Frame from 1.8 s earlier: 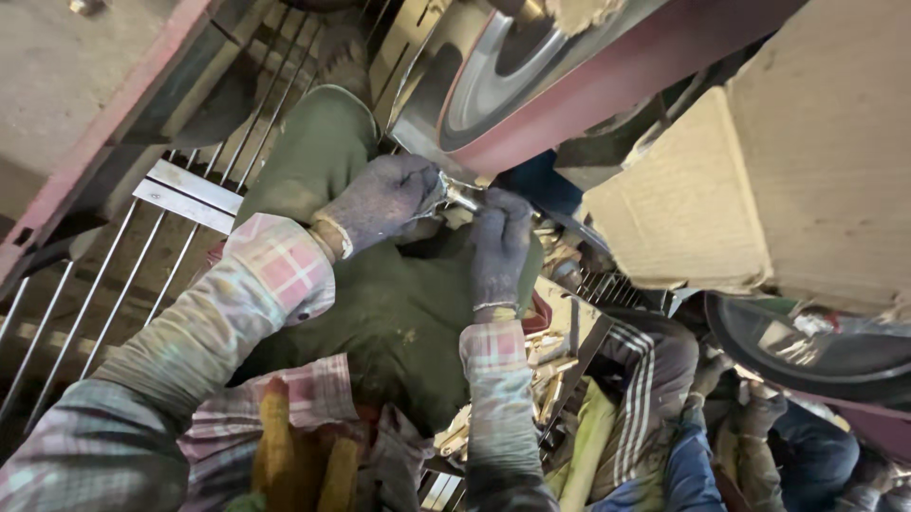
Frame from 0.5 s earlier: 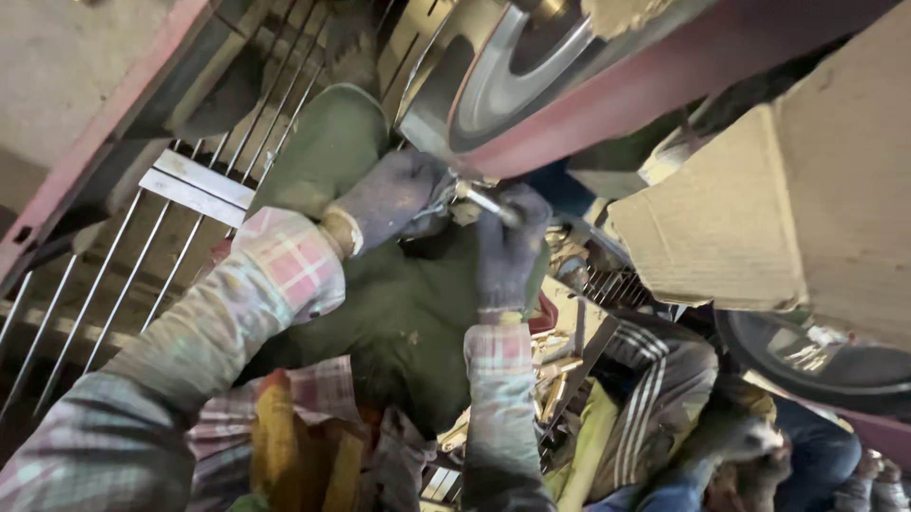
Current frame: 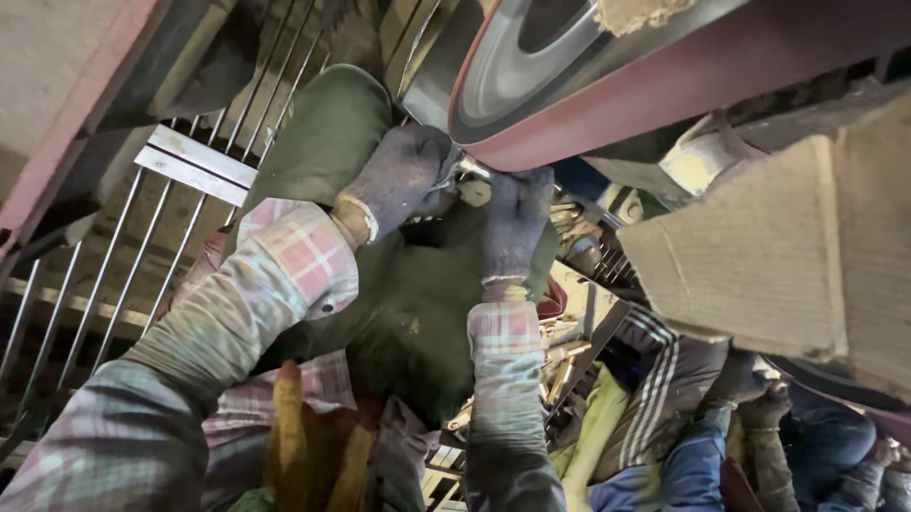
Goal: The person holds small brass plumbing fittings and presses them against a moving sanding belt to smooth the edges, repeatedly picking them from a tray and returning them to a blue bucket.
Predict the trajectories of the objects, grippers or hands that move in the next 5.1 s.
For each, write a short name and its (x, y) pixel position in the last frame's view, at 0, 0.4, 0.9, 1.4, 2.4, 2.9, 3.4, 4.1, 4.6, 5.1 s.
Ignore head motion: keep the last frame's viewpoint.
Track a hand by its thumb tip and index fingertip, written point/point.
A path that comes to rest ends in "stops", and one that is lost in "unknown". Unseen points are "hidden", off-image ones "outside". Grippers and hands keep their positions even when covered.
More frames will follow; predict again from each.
steel holding rod: (487, 174) (480, 181) (492, 192) (478, 178) (409, 240) (401, 242) (376, 244) (404, 285) (484, 262) (493, 251)
small blue-grey cloth pad: (446, 181) (441, 178) (439, 179) (441, 181) hidden hidden hidden hidden (342, 196) (441, 222)
small brass fitting: hidden hidden hidden hidden hidden outside (343, 234) (387, 262) (444, 232) (458, 224)
left hand: (449, 183)/(448, 156) (436, 148)/(449, 166) (444, 161)/(459, 174) (438, 153)/(447, 181) outside outside (330, 248)/(344, 218) (367, 287)/(373, 256) (345, 218)/(349, 187) (439, 204)/(455, 217)
right hand: (500, 177)/(510, 166) (497, 181)/(503, 162) (483, 188)/(503, 183) (498, 172)/(509, 156) (403, 259)/(408, 231) (399, 259)/(397, 231) (387, 260)/(389, 241) (376, 314)/(382, 289) (478, 272)/(493, 248) (492, 263)/(501, 249)

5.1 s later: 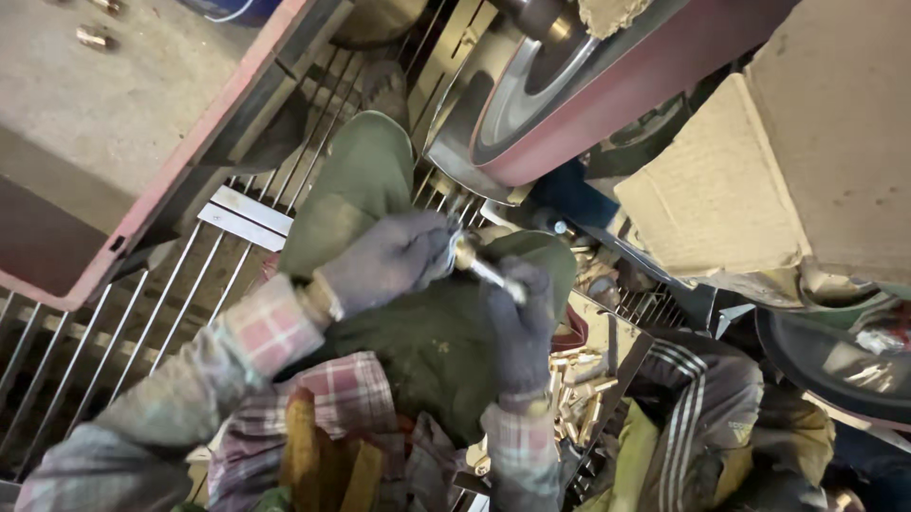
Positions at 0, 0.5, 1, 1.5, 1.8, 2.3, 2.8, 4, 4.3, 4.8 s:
steel holding rod: (498, 280) (492, 208) (489, 209) (489, 213) (487, 206) (488, 207) (498, 215) (483, 223) (485, 198) (483, 197)
small blue-grey cloth pad: (447, 253) (453, 203) (451, 205) (443, 204) (446, 205) (450, 203) (448, 201) (462, 206) (448, 194) (449, 193)
small brass fitting: (464, 255) (473, 196) (471, 197) (465, 203) (466, 195) (469, 197) (470, 198) (476, 200) (467, 186) (465, 187)
left hand: (445, 236)/(461, 248) (457, 184)/(462, 206) (447, 178)/(455, 204) (441, 186)/(453, 205) (449, 178)/(458, 203) (449, 178)/(462, 202) (449, 181)/(461, 200) (448, 195)/(459, 206) (451, 172)/(457, 194) (444, 173)/(458, 188)
right hand: (497, 291)/(506, 278) (502, 214)/(504, 197) (499, 215)/(500, 206) (504, 220)/(498, 212) (493, 209)/(497, 202) (503, 204)/(498, 198) (492, 219)/(510, 214) (474, 227)/(488, 213) (475, 194)/(494, 196) (472, 186)/(489, 181)

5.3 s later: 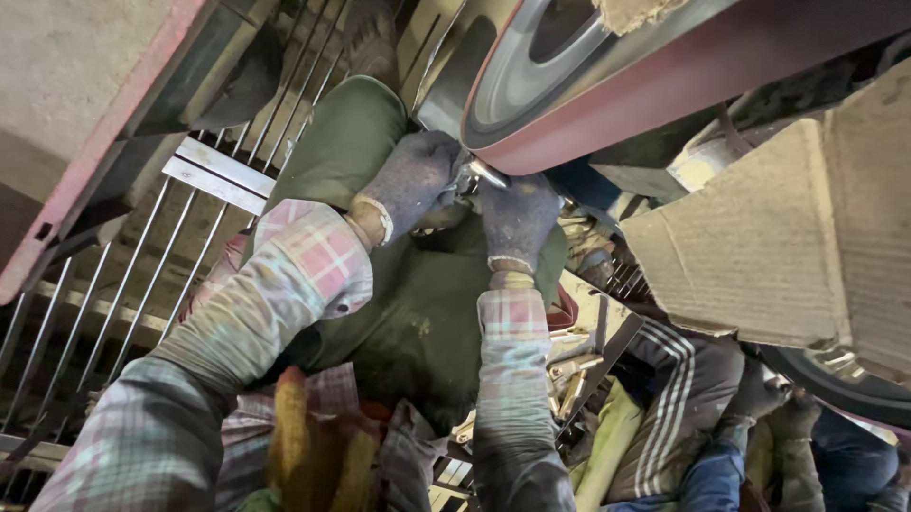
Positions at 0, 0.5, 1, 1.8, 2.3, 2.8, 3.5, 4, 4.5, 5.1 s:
steel holding rod: (491, 176) (498, 248) (498, 294) (505, 268) (508, 203) (487, 199) (475, 264) (454, 267) (442, 266) (442, 296)
small blue-grey cloth pad: (457, 175) (456, 238) (441, 292) (452, 246) (449, 194) (439, 199) (307, 76) (198, 40) (115, 13) (410, 274)
small brass fitting: (474, 165) (475, 235) (468, 290) (472, 244) (478, 182) (470, 188) (336, 91) hidden hidden hidden
small brass fitting: outside outside outside outside outside outside outside outside outside (455, 278)
left hand: (454, 148)/(466, 168) (447, 220)/(461, 224) (435, 283)/(455, 258) (449, 228)/(469, 217) (461, 168)/(462, 201) (451, 173)/(454, 197) (302, 74)/(309, 91) outside outside (438, 295)/(453, 273)
right hand: (484, 160)/(501, 163) (495, 233)/(506, 232) (490, 247)/(514, 265) (485, 269)/(511, 256) (499, 200)/(517, 200) (491, 216)/(496, 206) (485, 284)/(484, 282) (440, 284)/(444, 260) (446, 271)/(443, 263) (462, 302)/(442, 291)

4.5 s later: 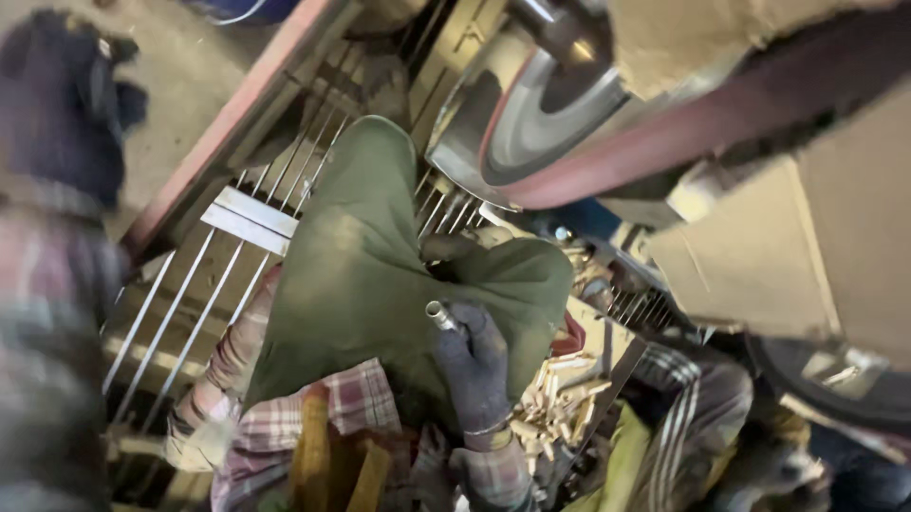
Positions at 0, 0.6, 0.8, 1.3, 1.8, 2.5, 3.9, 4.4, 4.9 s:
steel holding rod: (443, 319) (442, 353) (446, 356) (521, 330) (504, 234) (492, 220) (499, 292) (496, 276) (497, 233)
small blue-grey cloth pad: (128, 102) (409, 335) (420, 327) (450, 306) (456, 227) (456, 215) (447, 278) (444, 255) (452, 223)
small brass fitting: (114, 50) (445, 339) (447, 343) (491, 312) (478, 229) (474, 215) (463, 292) (463, 266) (470, 223)
left hand: (68, 38)/(81, 34) (437, 355)/(453, 330) (411, 337)/(423, 299) (431, 289)/(452, 269) (451, 224)/(458, 242) (454, 199)/(456, 223) (445, 265)/(461, 258) (431, 246)/(459, 240) (449, 211)/(452, 228)
right hand: (447, 323)/(444, 316) (462, 358)/(442, 346) (468, 366)/(445, 350) (513, 342)/(536, 327) (506, 246)/(513, 236) (514, 217)/(513, 206) (506, 290)/(512, 278) (496, 278)/(500, 263) (501, 231)/(505, 224)

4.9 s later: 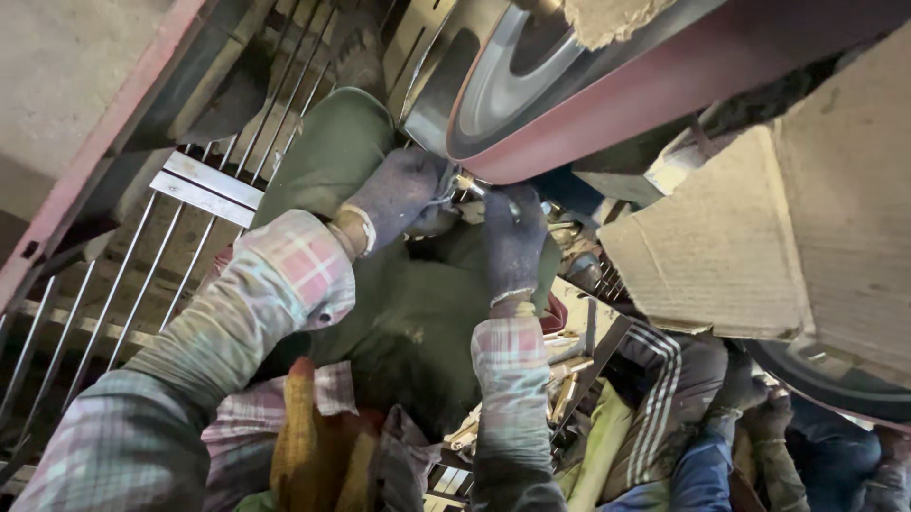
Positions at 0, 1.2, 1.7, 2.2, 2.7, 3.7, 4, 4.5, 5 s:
steel holding rod: (490, 195) (494, 200) (501, 195) (493, 191) (483, 191) (482, 191) (476, 206) (448, 272) (390, 258)
small blue-grey cloth pad: (444, 185) (445, 193) (447, 189) (445, 189) (438, 195) (443, 191) (429, 207) (418, 240) (353, 212)
left hand: (442, 172)/(444, 190) (445, 179)/(451, 203) (449, 179)/(461, 191) (445, 171)/(458, 185) (447, 169)/(454, 183) (444, 164)/(452, 190) (434, 180)/(443, 203) (409, 246)/(413, 229) unknown
right hand: (493, 193)/(498, 186) (489, 202)/(503, 177) (492, 201)/(513, 195) (494, 189)/(507, 186) (496, 197)/(500, 198) (507, 190)/(510, 183) (508, 213)/(496, 218) (443, 283)/(462, 267) (405, 275)/(410, 255)

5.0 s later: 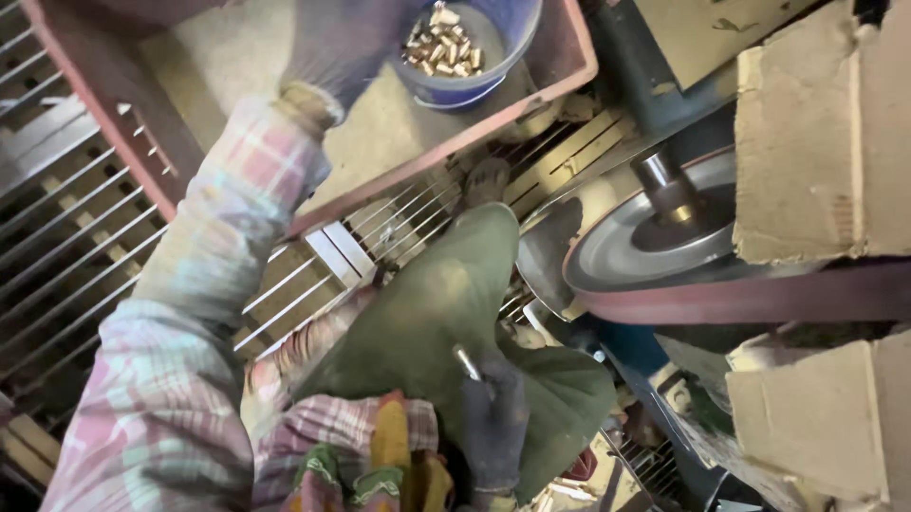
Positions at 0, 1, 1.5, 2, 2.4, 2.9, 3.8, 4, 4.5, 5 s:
steel holding rod: (468, 366) (474, 334) (502, 415) (556, 422) (550, 400) (568, 342) (571, 339) (570, 351) (566, 337) (571, 334)
small blue-grey cloth pad: (482, 330) (401, 247) (476, 378) (503, 361) (536, 384) (538, 323) (536, 319) (538, 326) (535, 316) (537, 317)
small brass fitting: hidden (428, 248) (502, 398) (542, 402) (543, 385) (555, 324) (554, 319) (554, 330) (553, 318) (556, 317)
right hand: (475, 385)/(486, 370) (477, 357)/(484, 344) (487, 411)/(494, 400) (549, 415)/(566, 416) (562, 410)/(566, 405) (573, 348)/(577, 343) (566, 344)/(576, 338) (568, 353)/(587, 351) (568, 341)/(573, 335) (573, 337)/(577, 328)

